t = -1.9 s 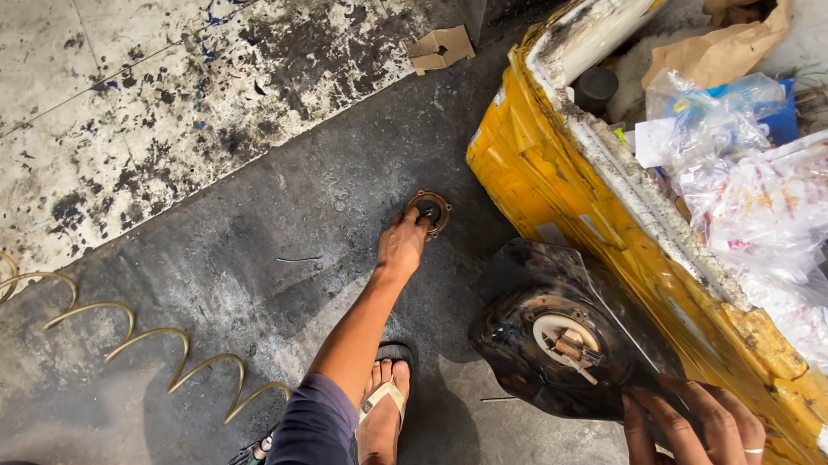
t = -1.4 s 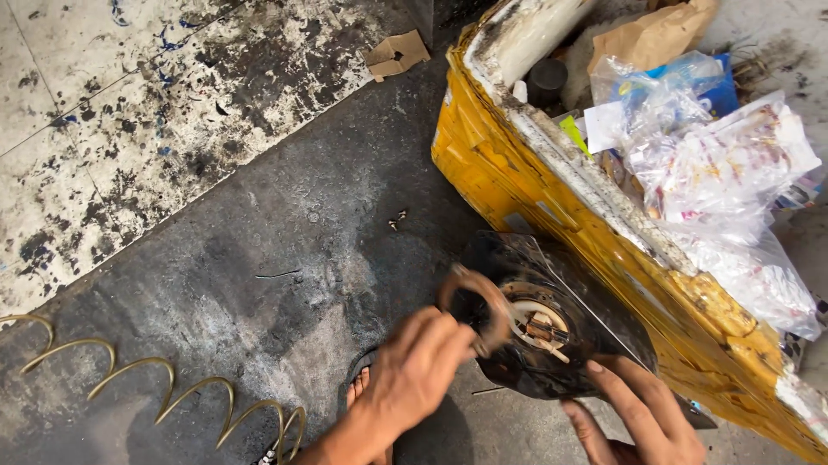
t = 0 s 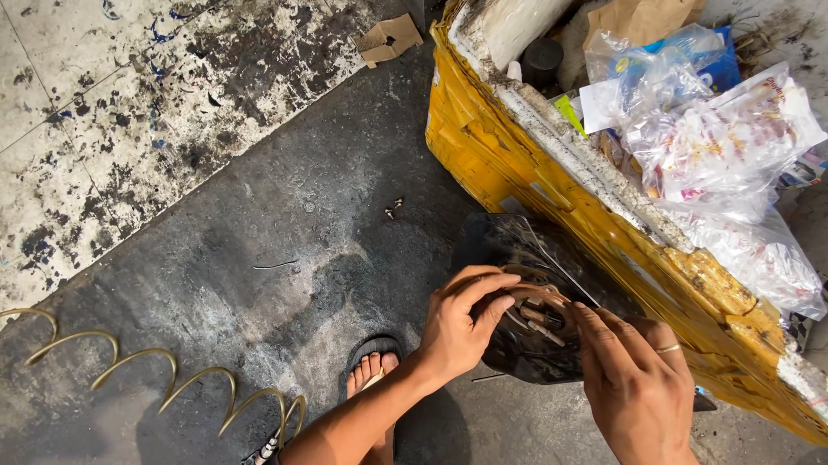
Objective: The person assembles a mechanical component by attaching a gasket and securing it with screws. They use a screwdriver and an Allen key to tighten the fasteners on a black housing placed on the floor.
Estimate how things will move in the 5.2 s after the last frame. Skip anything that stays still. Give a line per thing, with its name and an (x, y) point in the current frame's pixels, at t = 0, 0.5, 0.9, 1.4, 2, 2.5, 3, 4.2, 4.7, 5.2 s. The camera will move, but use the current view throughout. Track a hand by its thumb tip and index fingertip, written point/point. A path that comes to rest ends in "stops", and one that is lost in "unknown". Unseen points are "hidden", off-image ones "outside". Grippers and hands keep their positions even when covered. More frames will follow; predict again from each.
rusty metal retaining ring: (537, 297) (538, 302) (540, 303) (539, 306) (542, 306) (539, 307) (538, 309) (534, 308) (537, 312) (527, 313)
cream plastic fuel pump unit: (534, 315) (534, 315) (534, 315) (534, 315) (534, 315) (534, 315) (534, 315) (534, 315) (534, 315) (517, 321)
left hand: (511, 301)/(515, 280) (513, 315)/(522, 296) (511, 325)/(515, 298) (521, 335)/(517, 295) (506, 308)/(531, 301) (509, 314)/(521, 299) (509, 320)/(522, 302) (506, 320)/(510, 306) (513, 341)/(510, 287) (511, 335)/(499, 289)
right hand: (587, 334)/(580, 304) (579, 338)/(580, 310) (579, 333)/(585, 305) (578, 337)/(584, 302) (574, 343)/(582, 315) (563, 343)/(568, 317) (567, 337)/(565, 322) (567, 352)/(534, 308) (571, 359)/(533, 317) (564, 354)/(521, 317)

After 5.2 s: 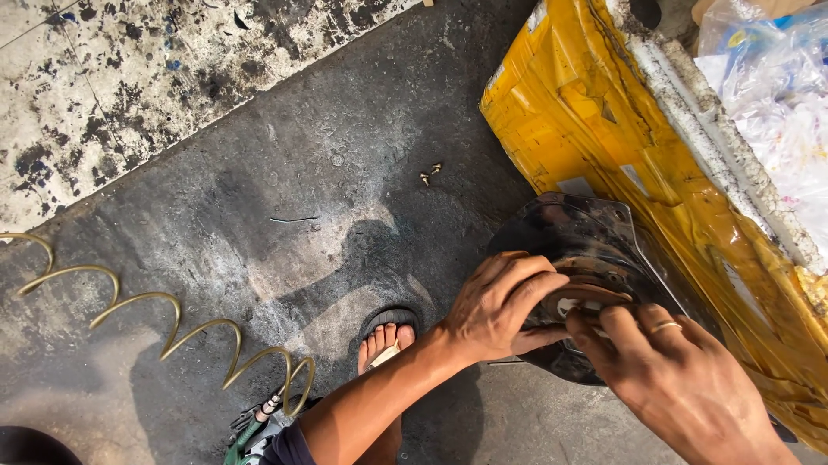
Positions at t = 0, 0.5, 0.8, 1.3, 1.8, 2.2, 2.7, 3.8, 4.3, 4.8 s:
rusty metal retaining ring: (589, 305) (561, 289) (571, 298) (586, 308) (582, 311) (587, 312) (588, 311) (583, 312) (584, 306) (577, 329)
left hand: (569, 327)/(562, 276) (549, 330)/(550, 298) (565, 330)/(561, 310) (566, 325)/(557, 313) (557, 328)/(555, 317) (569, 332)/(562, 314) (576, 335)/(569, 315) (560, 329)/(558, 308) (555, 323)/(552, 312) (553, 314)/(571, 303)
right hand: (623, 352)/(580, 307) (638, 284)/(586, 283) (633, 302)/(583, 259) (632, 341)/(647, 305) (620, 356)/(641, 317) (621, 343)/(645, 311) (626, 338)/(641, 302) (621, 340)/(644, 297) (621, 334)/(649, 298) (614, 368)/(621, 345)

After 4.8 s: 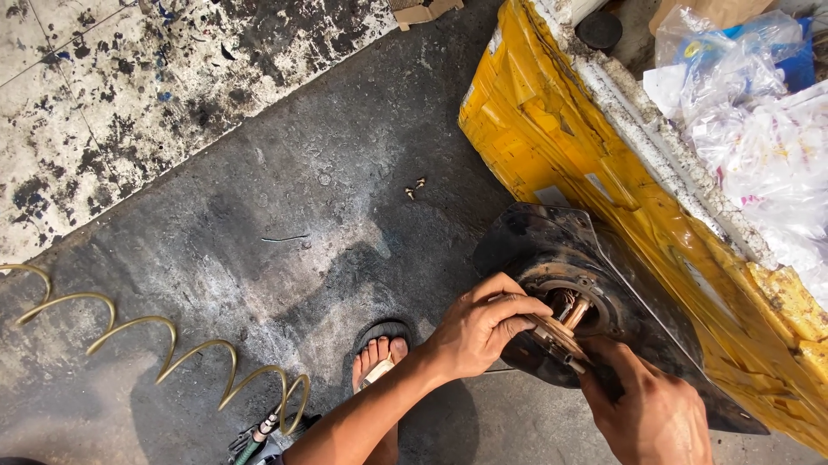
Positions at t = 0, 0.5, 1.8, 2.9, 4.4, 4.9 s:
rusty metal retaining ring: (555, 336) (560, 345) (567, 337) (569, 323) (567, 324) (568, 316)
left hand: (530, 322)/(545, 311) (532, 323)/(550, 319) (540, 297)/(579, 300) (538, 327)/(531, 290) (529, 325)/(528, 301) (530, 317)/(511, 304)
right hand: (593, 373)/(599, 350) (584, 382)/(595, 352) (589, 371)/(588, 355) (591, 352)/(613, 332) (624, 339)/(624, 328) (606, 350)/(623, 317)

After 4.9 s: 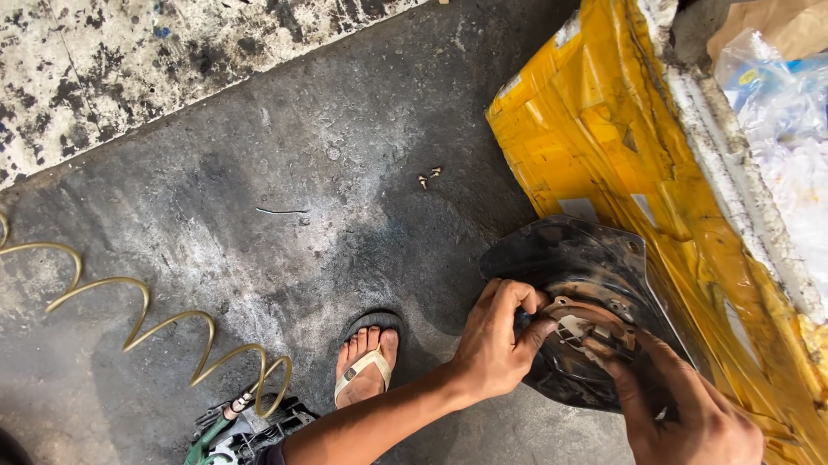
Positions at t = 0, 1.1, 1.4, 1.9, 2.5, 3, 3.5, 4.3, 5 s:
rusty metal retaining ring: (591, 328) (588, 330) (593, 332) (598, 334) (597, 340) (595, 337) (596, 344) (594, 344) (592, 359)
left hand: (550, 324)/(532, 309) (552, 321)/(516, 322) (554, 323)/(520, 330) (561, 323)/(537, 329) (567, 326)/(550, 321) (565, 328)/(546, 316) (569, 361)/(565, 306) (571, 360)/(562, 308) (572, 359)/(579, 339)
right hand: (625, 367)/(649, 336) (621, 365)/(641, 336) (614, 369)/(640, 362) (617, 366)/(643, 365) (617, 372)/(639, 366) (649, 384)/(598, 335) (617, 394)/(611, 343) (627, 391)/(604, 348) (631, 386)/(603, 361)

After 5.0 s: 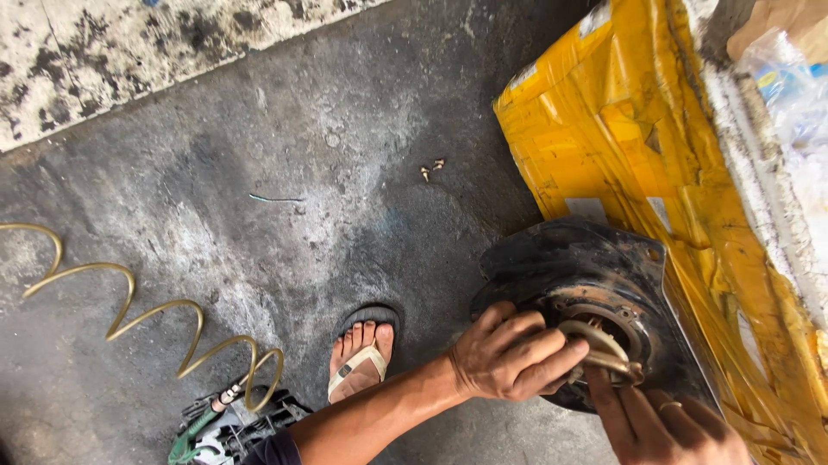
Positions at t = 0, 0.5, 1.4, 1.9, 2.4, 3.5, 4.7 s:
rusty metal retaining ring: (595, 360) (595, 348) (581, 347) (581, 352) (588, 342) stops
cream plastic fuel pump unit: (594, 347) (594, 333) (585, 326) (581, 333) (592, 331) (589, 343) (584, 343)
left hand: (574, 361)/(583, 341) (576, 356)/(579, 332) (539, 346)/(560, 312) (557, 360)/(566, 322) (571, 358)/(575, 318) (570, 357)/(568, 298) (565, 357)/(565, 298)
right hand: (633, 387)/(605, 362) (607, 382)/(593, 359) (592, 357)/(595, 368) (589, 362)/(581, 357) (602, 369)/(584, 342) (623, 363)/(600, 338) (636, 364)/(601, 332)

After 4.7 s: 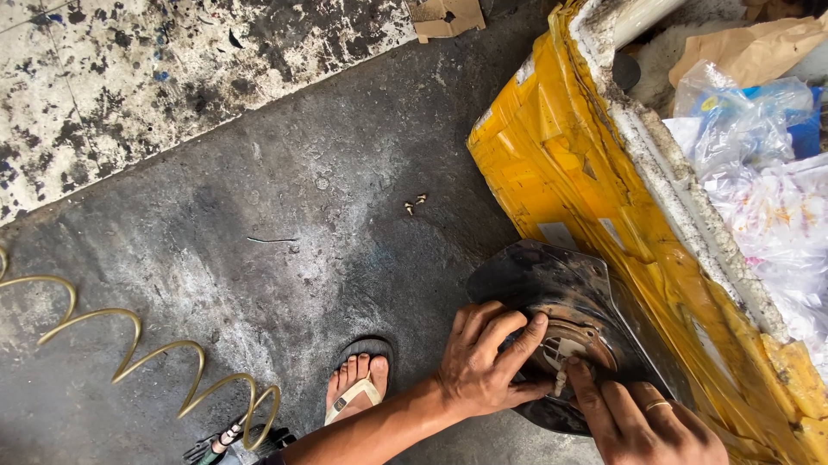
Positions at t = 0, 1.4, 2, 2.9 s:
rusty metal retaining ring: (569, 354) (560, 346) (532, 289) (553, 282)
black metal tank housing: (574, 340) (574, 340) (549, 304) (559, 315)
left hand: (552, 375)/(546, 317) (560, 370)/(544, 308) (543, 348)/(530, 288) (548, 369)/(530, 297)
right hand: (617, 379)/(582, 349) (621, 388)/(650, 336) (621, 375)/(639, 300) (608, 363)/(641, 297)

